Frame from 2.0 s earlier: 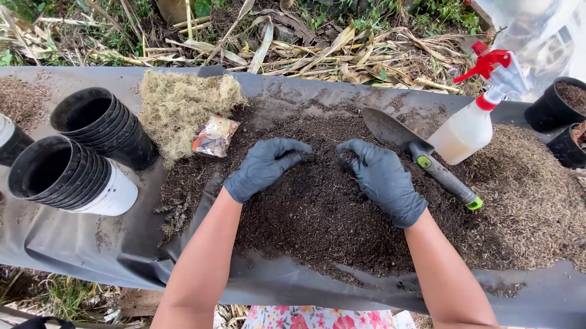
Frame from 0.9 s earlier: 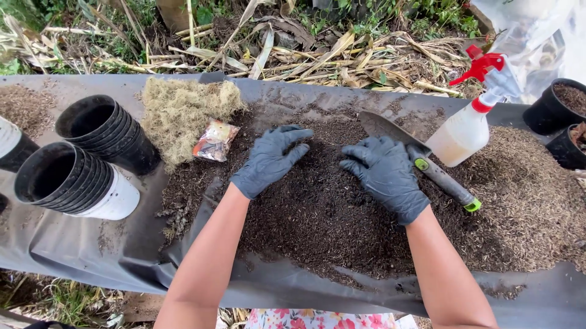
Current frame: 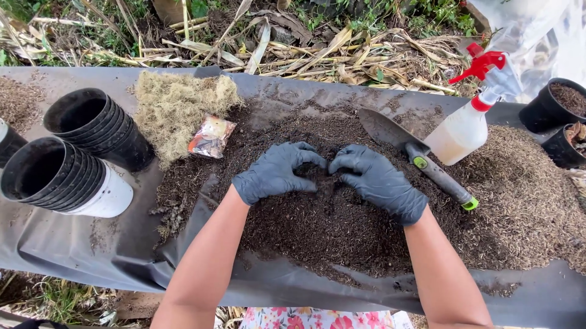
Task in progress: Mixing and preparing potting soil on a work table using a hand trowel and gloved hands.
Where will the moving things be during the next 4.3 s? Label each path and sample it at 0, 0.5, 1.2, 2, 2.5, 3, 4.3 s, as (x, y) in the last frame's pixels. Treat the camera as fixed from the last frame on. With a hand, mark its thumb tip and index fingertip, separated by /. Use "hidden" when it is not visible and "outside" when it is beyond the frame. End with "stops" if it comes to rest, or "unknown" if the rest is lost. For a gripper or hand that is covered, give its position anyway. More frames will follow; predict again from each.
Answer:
hand trowel with grey and green handle: (414, 154) (414, 154) (414, 154) (414, 154) (412, 151) (416, 123) (379, 133)
left hand: (322, 190)/(326, 163) (321, 190)/(323, 156) (296, 148)/(301, 132) (313, 195)/(311, 135) (284, 152)/(289, 141) (295, 145)/(288, 127) (297, 143)/(288, 119)
right hand: (336, 174)/(329, 165) (345, 206)/(350, 182) (318, 216)/(319, 195) (366, 143)/(378, 139) (412, 165)/(435, 159) (417, 131)/(433, 132) (381, 143)/(388, 131)

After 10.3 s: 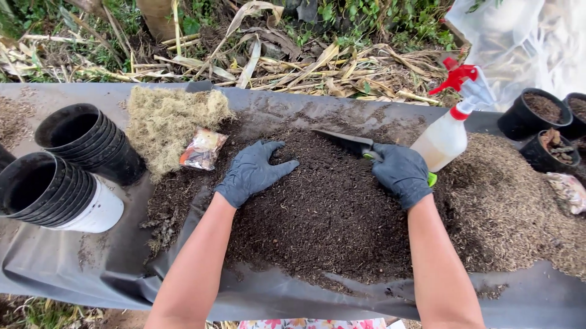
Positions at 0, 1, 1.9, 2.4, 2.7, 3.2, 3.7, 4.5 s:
hand trowel with grey and green handle: (368, 149) (437, 198) (346, 136) (393, 136) (389, 182) (422, 174) (396, 186) (383, 195)
left hand: (294, 163)/(282, 146) (288, 168)/(276, 131) (266, 149)/(252, 137) (281, 142)/(280, 120) (319, 186)/(309, 153) (294, 168)/(288, 150) (295, 185)/(304, 160) (277, 177)/(285, 147)
right hand: (371, 159)/(370, 146) (434, 202)/(436, 225) (344, 142)/(349, 145) (399, 143)/(397, 130) (393, 197)/(392, 183) (427, 185)/(434, 197) (402, 196)/(402, 190) (383, 202)/(386, 193)

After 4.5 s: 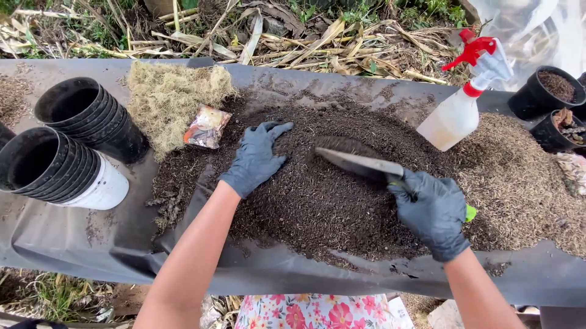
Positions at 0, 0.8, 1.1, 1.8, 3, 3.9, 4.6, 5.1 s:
hand trowel with grey and green handle: (392, 175) (419, 254) (414, 205) (411, 155) (420, 155) (413, 122) (365, 110) (396, 108)
left hand: (283, 156)/(292, 125) (265, 144)/(262, 128) (264, 133)/(277, 119) (315, 135)/(314, 116) (285, 144)/(276, 132) (269, 154)/(263, 146) (271, 132)/(267, 117) (271, 106)/(278, 103)
right hand: (391, 181)/(394, 173) (443, 255)/(423, 241) (422, 209)/(414, 199) (403, 162)/(414, 152) (418, 162)/(421, 158) (407, 132)/(410, 125) (366, 116)/(367, 109) (400, 110)/(400, 113)

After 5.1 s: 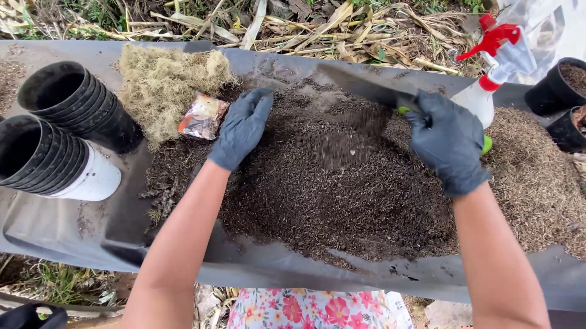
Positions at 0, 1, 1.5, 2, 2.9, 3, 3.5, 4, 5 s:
hand trowel with grey and green handle: (403, 102) (423, 145) (429, 145) (429, 145) (429, 145) (429, 145) (425, 146) (409, 144) (431, 131)
left hand: (268, 97)/(276, 93) (276, 120)/(267, 108) (312, 159)/(309, 131) (297, 153)/(297, 124) (310, 159)/(312, 153) (310, 155)/(313, 150) (299, 191)/(274, 133) (313, 158)/(322, 126) (300, 149)/(283, 106)
right hand: (407, 104)/(406, 107) (423, 148)/(433, 152) (320, 155)/(332, 110) (338, 108)/(332, 110) (335, 157)/(331, 149) (347, 152)/(337, 146) (440, 181)/(450, 179) (422, 176)/(447, 143) (435, 148)/(448, 135)

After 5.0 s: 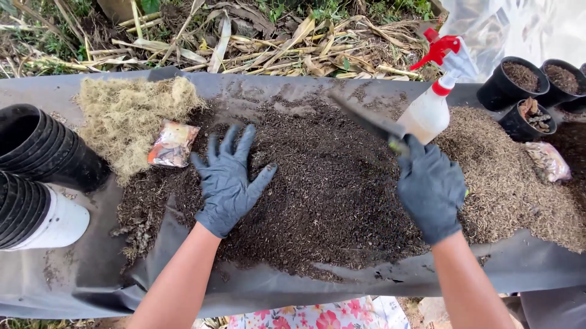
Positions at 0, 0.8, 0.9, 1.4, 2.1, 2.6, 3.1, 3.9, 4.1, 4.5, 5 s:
hand trowel with grey and green handle: (396, 137) (362, 115) (352, 115) (376, 134) (393, 152) (393, 152) (393, 152) (388, 146) (376, 125) (357, 127) (377, 130)
left hand: (275, 168)/(253, 127) (250, 156)/(232, 130) (250, 156)/(230, 129) (249, 155)/(255, 136) (285, 192)/(283, 148) (269, 163)/(271, 154) (255, 156)/(261, 146) (266, 172)/(268, 143) (262, 161)/(254, 130) (264, 162)/(256, 132) (287, 170)/(278, 131)
right hand: (401, 152)/(412, 139) (369, 125)/(369, 110) (358, 123)/(355, 109) (386, 142)/(385, 135) (306, 187)/(310, 158) (319, 137)/(328, 129) (335, 160)/(333, 145) (376, 153)/(388, 142) (377, 140)/(387, 130) (367, 133)/(367, 124) (379, 138)/(382, 136)

